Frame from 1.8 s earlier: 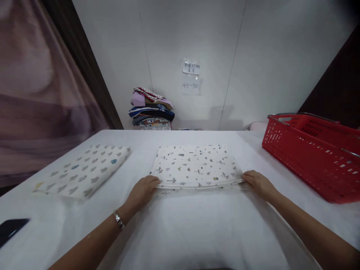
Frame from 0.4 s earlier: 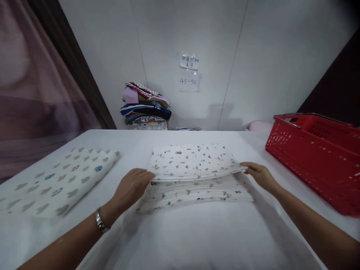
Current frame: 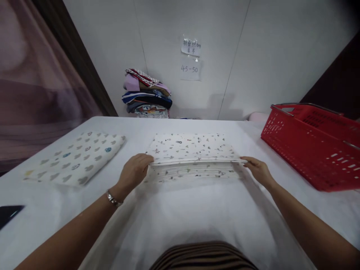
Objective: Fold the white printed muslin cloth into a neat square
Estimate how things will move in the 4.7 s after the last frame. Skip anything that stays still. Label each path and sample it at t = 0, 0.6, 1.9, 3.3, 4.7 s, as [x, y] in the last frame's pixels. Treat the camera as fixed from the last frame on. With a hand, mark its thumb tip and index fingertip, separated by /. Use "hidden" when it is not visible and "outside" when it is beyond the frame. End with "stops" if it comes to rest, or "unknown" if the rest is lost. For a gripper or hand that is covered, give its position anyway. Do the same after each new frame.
white muslin cloth with small prints: [193, 154] [194, 158] [193, 157] [192, 157] [203, 169]
left hand: [147, 165]/[154, 163] [149, 179]/[156, 177] [187, 173]/[187, 175] [182, 178]/[185, 176] [167, 182]/[170, 174]
right hand: [244, 164]/[240, 160] [244, 175]/[237, 172] [212, 174]/[209, 174] [243, 168]/[245, 173] unknown

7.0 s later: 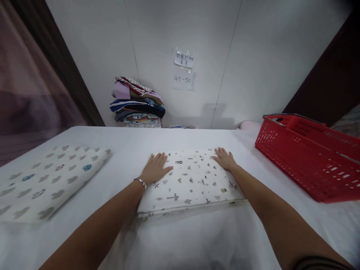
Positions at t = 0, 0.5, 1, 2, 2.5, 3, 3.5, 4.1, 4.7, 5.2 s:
white muslin cloth with small prints: [192, 178] [192, 178] [192, 178] [197, 187] [200, 188] [200, 186] [197, 188] [197, 188] [196, 184] [198, 182]
left hand: [171, 167]/[168, 157] [166, 176]/[164, 165] [136, 210]/[140, 209] [140, 217]/[144, 218] [156, 215]/[149, 220] [151, 208]/[147, 205] [142, 216]/[135, 207] [142, 214]/[137, 209] [136, 217]/[137, 207] [161, 212]/[162, 214]
right hand: [212, 156]/[214, 149] [207, 179]/[206, 168] [177, 201]/[173, 197] [149, 216]/[151, 216] [151, 206]/[156, 206] [151, 205]/[157, 204] [147, 214]/[144, 214] [147, 223]/[141, 225] [193, 211]/[188, 208] [186, 208]/[183, 209]

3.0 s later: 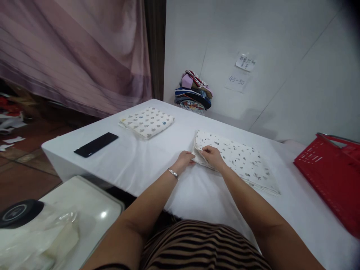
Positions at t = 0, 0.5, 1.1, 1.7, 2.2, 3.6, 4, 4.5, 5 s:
white muslin cloth with small prints: [232, 157] [230, 156] [230, 156] [228, 156] [230, 156] [229, 154] [226, 154] stops
left hand: [195, 156]/[192, 154] [192, 156]/[187, 151] [192, 155]/[187, 153] [187, 156]/[187, 152] [201, 160]/[200, 163] [198, 162]/[200, 163] [210, 165]/[212, 163] stops
right hand: [200, 151]/[202, 154] [195, 156]/[193, 156] [193, 162]/[189, 161] [221, 170]/[218, 168] [217, 166]/[214, 167] [221, 170]/[216, 167] [242, 176]/[239, 174] [250, 178]/[246, 176] [273, 188]/[267, 185]

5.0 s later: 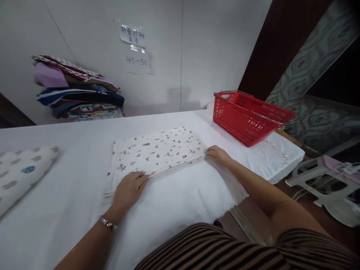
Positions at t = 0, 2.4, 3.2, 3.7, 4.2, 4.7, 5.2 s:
left hand: [148, 179]/[149, 178] [119, 137]/[117, 145] [120, 138]/[117, 142] [141, 144]/[134, 138] [139, 143]/[133, 138] [135, 157]/[128, 148] [134, 156]/[129, 148]

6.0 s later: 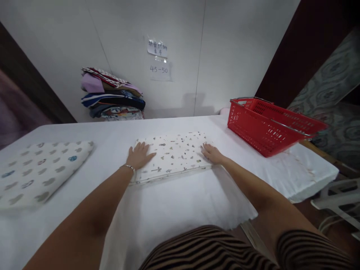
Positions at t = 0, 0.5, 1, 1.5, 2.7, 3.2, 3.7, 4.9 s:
white muslin cloth with small prints: [173, 154] [173, 154] [173, 154] [179, 154] [179, 153] [180, 154] [181, 158] [179, 158]
left hand: [154, 153]/[149, 145] [159, 167]/[158, 161] [171, 174]/[172, 175] [171, 174]/[172, 175] [174, 173]/[174, 176] [173, 176]/[174, 176] [143, 178]/[145, 176] [126, 187]/[130, 189]
right hand: [202, 153]/[202, 146] [202, 158]/[199, 154] [192, 167]/[190, 169] [193, 170]/[191, 170] [193, 168]/[191, 169] [193, 171]/[191, 171] [179, 176]/[175, 176] [135, 186]/[136, 186]

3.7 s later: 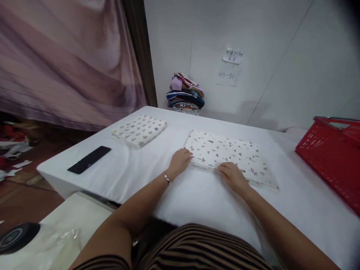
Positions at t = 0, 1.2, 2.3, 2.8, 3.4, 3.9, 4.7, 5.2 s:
white muslin cloth with small prints: [228, 156] [222, 155] stops
left hand: [192, 157]/[193, 157] [179, 158]/[180, 161] [183, 158]/[179, 154] [182, 159]/[180, 155] [181, 157]/[179, 155] [181, 154]/[180, 155] [180, 157]/[178, 155] [181, 158]/[179, 154]
right hand: [220, 171]/[216, 169] [184, 161]/[184, 161] [185, 157]/[184, 157] [184, 159]/[184, 159] [184, 158]/[184, 160] [182, 159]/[181, 161] [191, 166]/[188, 167] [193, 164]/[191, 166]

